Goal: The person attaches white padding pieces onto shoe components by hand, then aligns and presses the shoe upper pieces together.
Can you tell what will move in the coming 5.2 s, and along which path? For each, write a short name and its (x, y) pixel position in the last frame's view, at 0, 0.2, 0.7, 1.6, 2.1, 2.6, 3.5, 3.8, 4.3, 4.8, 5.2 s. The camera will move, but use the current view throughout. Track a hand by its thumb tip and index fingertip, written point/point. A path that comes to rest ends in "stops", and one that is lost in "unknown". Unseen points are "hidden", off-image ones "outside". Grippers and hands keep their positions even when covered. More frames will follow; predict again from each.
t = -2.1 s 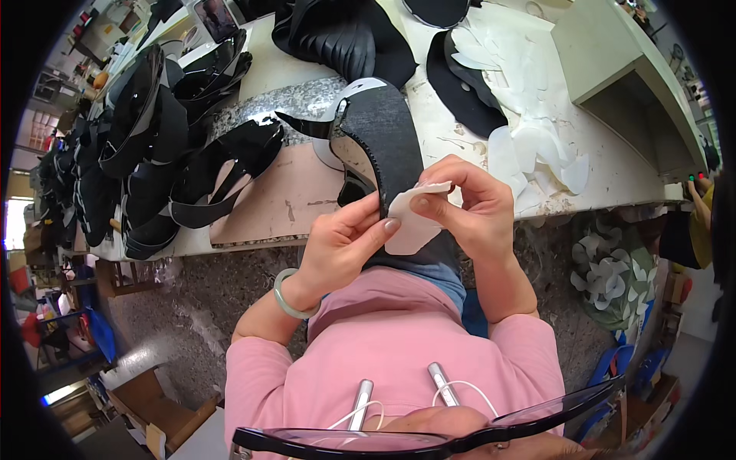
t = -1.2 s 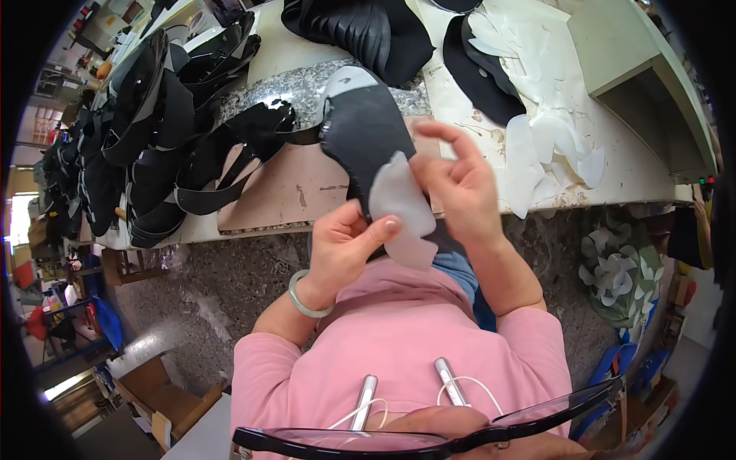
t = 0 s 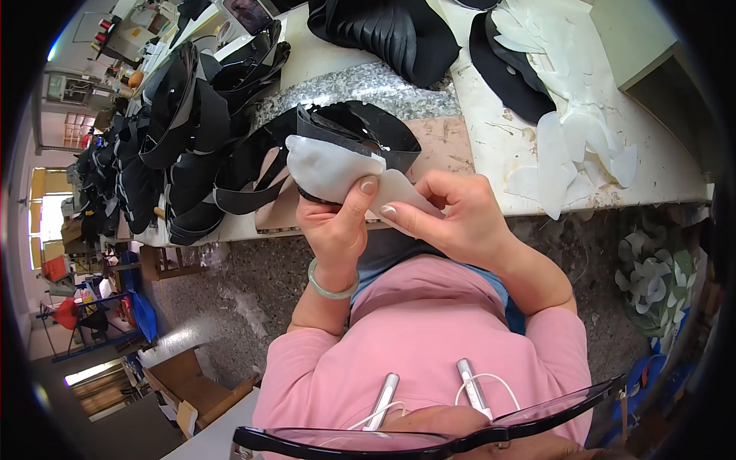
black shoe upper with grey inner toe: (345, 138) (345, 141) (348, 146) (376, 101) (382, 100) (377, 90) (378, 87) (380, 73) (386, 72) (413, 108) (422, 83)
white winged heel padding piece: (362, 178) (358, 182) (365, 197) (397, 139) (416, 140) (412, 122) (411, 121) (409, 105) (395, 80) (442, 132) (464, 98)
left hand: (366, 184)/(350, 163) (364, 187)/(349, 167) (367, 191)/(365, 171) (396, 142)/(409, 114) (404, 133)/(410, 110) (403, 121)/(412, 105) (404, 122)/(408, 102) (406, 118)/(410, 106) (392, 100)/(398, 100) (396, 156)/(380, 145) (415, 160)/(408, 125)
right hand: (396, 214)/(417, 213) (390, 213)/(410, 211) (386, 202)/(403, 206) (407, 167)/(413, 166) (416, 147)/(424, 148) (421, 143)/(429, 138) (425, 133)/(445, 141) (420, 128)/(437, 130) (422, 122)/(419, 112) (444, 106)/(439, 93) (484, 59)/(447, 35)

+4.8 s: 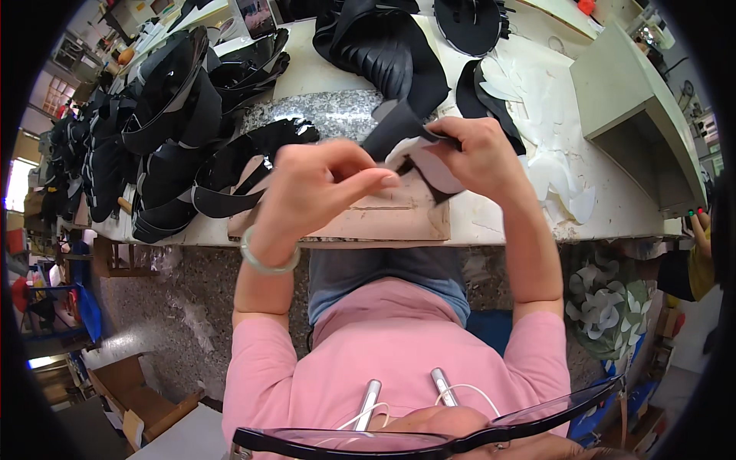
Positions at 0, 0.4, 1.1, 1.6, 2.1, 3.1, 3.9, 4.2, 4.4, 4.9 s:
black shoe upper with grey inner toe: (405, 138) (425, 117) (421, 196) (422, 206) (422, 209) (399, 219) (386, 184) (365, 186) (389, 168) (389, 168)
white winged heel padding piece: (428, 163) (458, 136) hidden hidden hidden hidden hidden hidden hidden hidden
white lobed backing sheet: (517, 200) (517, 200) (517, 200) (517, 200) (517, 200) (517, 200) (517, 200) (517, 200) (517, 200) (532, 193)
left hand: (390, 180)/(374, 168) (404, 186)/(405, 153) (406, 186)/(425, 164) (398, 198)/(420, 193) (413, 192)/(438, 185) (350, 124)/(365, 141) (325, 196)/(322, 176) (312, 203)/(302, 177) (322, 199)/(300, 162) (508, 215)/(520, 181)
right hand: (434, 140)/(430, 128) (479, 105)/(454, 79) (435, 141)/(429, 115) (434, 176)/(429, 153) (449, 188)/(444, 179) (439, 139)/(437, 122) (346, 218)/(348, 203) (373, 259)/(372, 253) (476, 294)/(462, 287) (529, 198)/(549, 180)

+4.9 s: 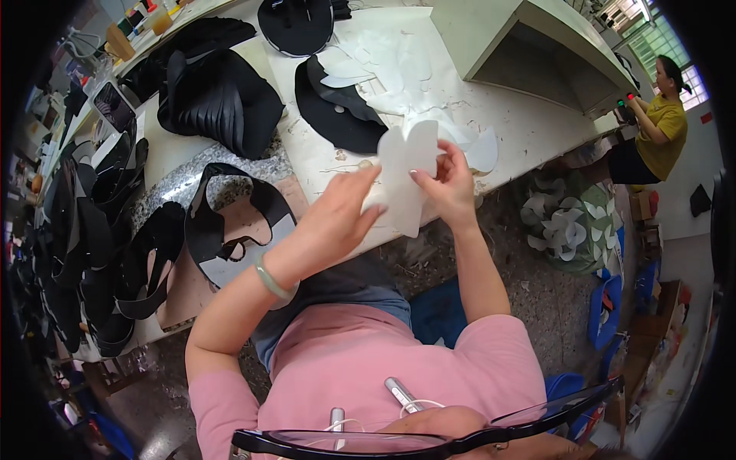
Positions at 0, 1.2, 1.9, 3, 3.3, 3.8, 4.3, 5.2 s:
white half-moon toe padding piece: hidden hidden hidden (459, 138) (416, 90) (304, 259) (261, 276) (267, 284)
white lobed backing sheet: (406, 172) (449, 283) (564, 181) hidden hidden hidden hidden hidden
long white padding piece: (397, 201) (425, 223) (404, 209) (389, 205) stops
left hand: (382, 210)/(382, 169) (414, 261)/(415, 243) (400, 203)/(409, 195) (446, 121)/(445, 117) (411, 84)/(412, 71) (291, 272)/(297, 260) (241, 279)/(233, 264) (248, 284)/(241, 278)
right hand: (414, 175)/(431, 146) (460, 268)/(460, 266) (567, 177)/(567, 163) (474, 176)/(468, 166) (471, 167)/(470, 155) (328, 227)/(330, 224) (287, 261)/(289, 248) (295, 270)/(296, 260)

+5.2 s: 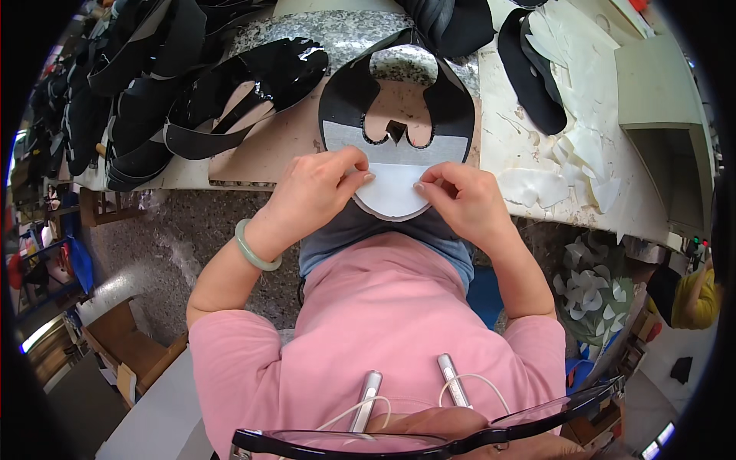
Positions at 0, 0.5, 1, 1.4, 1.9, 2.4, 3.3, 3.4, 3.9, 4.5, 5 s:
left hand: (366, 178)/(361, 166) (361, 220)/(394, 201) (373, 211)/(390, 198) (375, 192)/(388, 180) (297, 235)/(299, 150) unknown
right hand: (426, 191)/(432, 181) (424, 229)/(418, 188) (412, 170)/(397, 137) (427, 193)/(414, 174) (404, 187)/(400, 159) (407, 177)/(403, 153) (386, 142)/(392, 113) (378, 142)/(385, 96) (369, 163)/(380, 99) (520, 21)/(519, 24) (527, 26)/(528, 26)

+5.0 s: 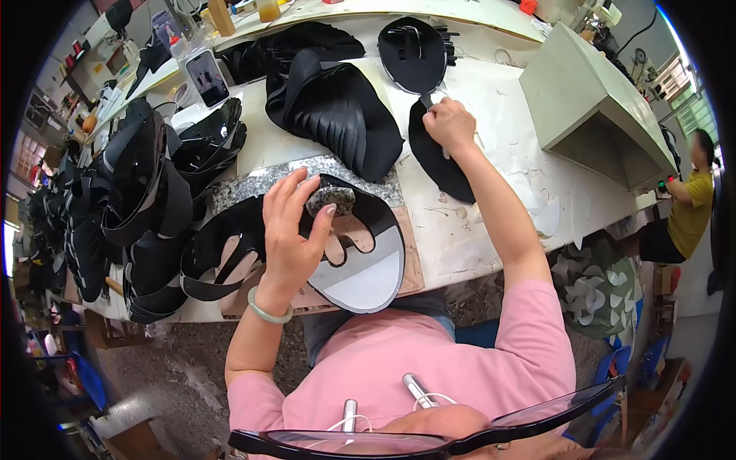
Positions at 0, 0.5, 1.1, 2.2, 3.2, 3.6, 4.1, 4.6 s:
black shoe upper with grey inner toe: (354, 244) (354, 244) (354, 244) (354, 244) (349, 244) (351, 218) (349, 233) (351, 231)
white half-moon toe padding piece: (366, 284) (366, 284) (366, 284) (366, 284) (366, 284) (405, 279) (408, 257) (404, 254)
black fabric shoe lining: (439, 155) (455, 166) (443, 163) (428, 180) (564, 313) (389, 274) (362, 251) (355, 239)
left hand: (328, 212)/(316, 181) (429, 148)/(434, 108) (421, 121)/(419, 115) (500, 168)/(478, 103) (319, 187)/(320, 155) (316, 182)/(318, 171) (306, 186)/(316, 174) (300, 180)/(310, 174)
right hand: (431, 112)/(433, 110) (458, 120)/(454, 113) (462, 138)/(453, 125) (450, 171)/(481, 88) (561, 284)/(544, 244) (327, 242)/(319, 242) (324, 193)/(320, 182) (313, 183)/(317, 176)

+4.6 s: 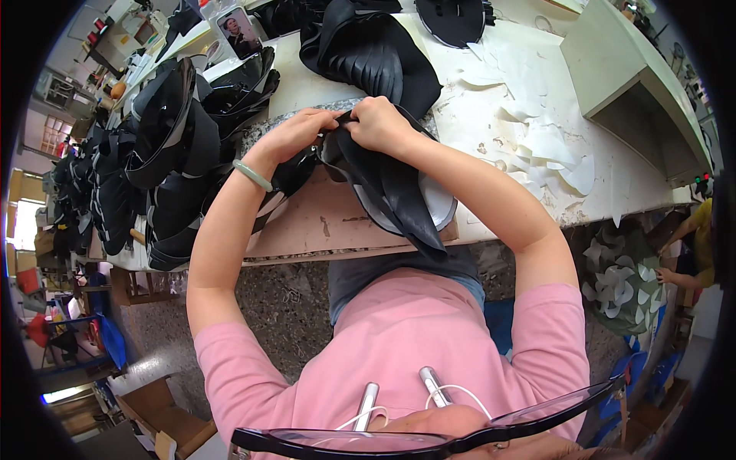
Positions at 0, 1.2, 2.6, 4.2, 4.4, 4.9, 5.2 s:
black shoe upper with grey inner toe: (385, 178) (385, 166) (385, 200) (396, 240) (396, 239) (397, 236) (397, 232)
white half-moon toe padding piece: (439, 205) (442, 189) hidden hidden hidden hidden hidden
black fabric shoe lining: (389, 186) (384, 184) (419, 195) (404, 228) (402, 227) (399, 224) (391, 218)
left hand: (334, 121)/(345, 118) (336, 125)/(344, 125) (357, 172)/(352, 168) (369, 207)/(375, 206) (367, 209)/(373, 211) (370, 193)/(374, 205) (354, 200)/(367, 215)
right hand: (347, 126)/(352, 120) (346, 123)/(354, 115) (374, 165)/(385, 151) (388, 190)/(400, 182) (392, 182)/(407, 177) (403, 180)/(415, 171) (388, 173)/(392, 176)

